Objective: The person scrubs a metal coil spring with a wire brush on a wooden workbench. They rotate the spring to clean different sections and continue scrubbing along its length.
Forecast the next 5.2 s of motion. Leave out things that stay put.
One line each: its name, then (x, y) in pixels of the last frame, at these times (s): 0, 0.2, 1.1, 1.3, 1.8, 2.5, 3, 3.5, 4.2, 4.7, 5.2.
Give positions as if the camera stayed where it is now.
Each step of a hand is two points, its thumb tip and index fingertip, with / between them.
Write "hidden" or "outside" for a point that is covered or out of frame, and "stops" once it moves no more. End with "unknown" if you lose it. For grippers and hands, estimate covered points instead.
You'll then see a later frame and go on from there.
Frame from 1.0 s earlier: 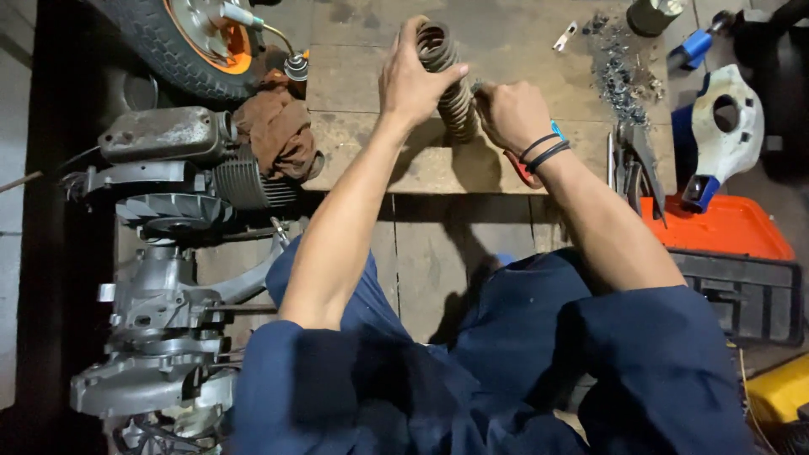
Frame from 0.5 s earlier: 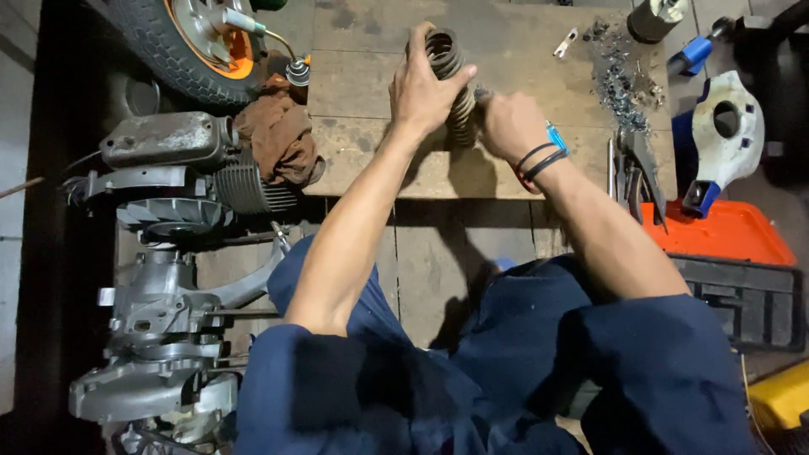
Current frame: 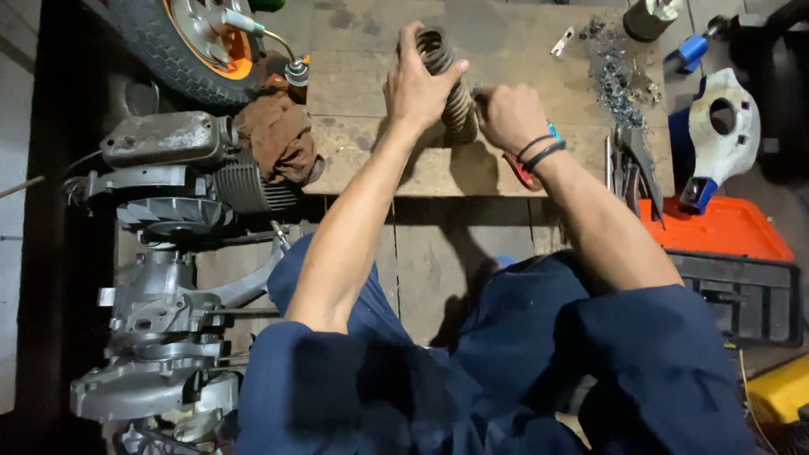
left hand: (464, 62)/(423, 27) (463, 62)/(420, 28) (464, 65)/(419, 33) (464, 65)/(419, 33) (470, 68)/(430, 25) (469, 83)/(437, 39) (472, 77)/(442, 38) (477, 76)/(445, 35) (479, 72)/(443, 45) (473, 68)/(432, 48) (471, 62)/(422, 41)
right hand: (476, 109)/(485, 117) (475, 115)/(483, 118) (477, 112)/(486, 118) (473, 113)/(487, 124) (473, 117)/(483, 123) (472, 117)/(482, 117) (492, 111)/(494, 122) (483, 120)/(486, 122) (483, 124)/(490, 127) (483, 123)/(483, 126) (474, 109)/(487, 119)

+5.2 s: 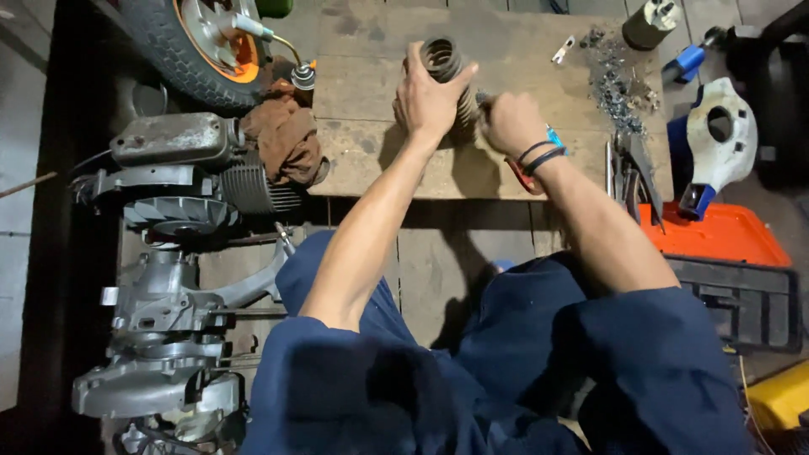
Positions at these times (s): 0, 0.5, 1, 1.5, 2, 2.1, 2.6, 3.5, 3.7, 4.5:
left hand: (477, 65)/(429, 44) (476, 63)/(426, 45) (472, 62)/(430, 43) (478, 63)/(446, 30) (471, 67)/(440, 44) (469, 67)/(440, 43) (471, 66)/(441, 46) (476, 68)/(440, 49) (474, 68)/(438, 49) (465, 61)/(426, 49)

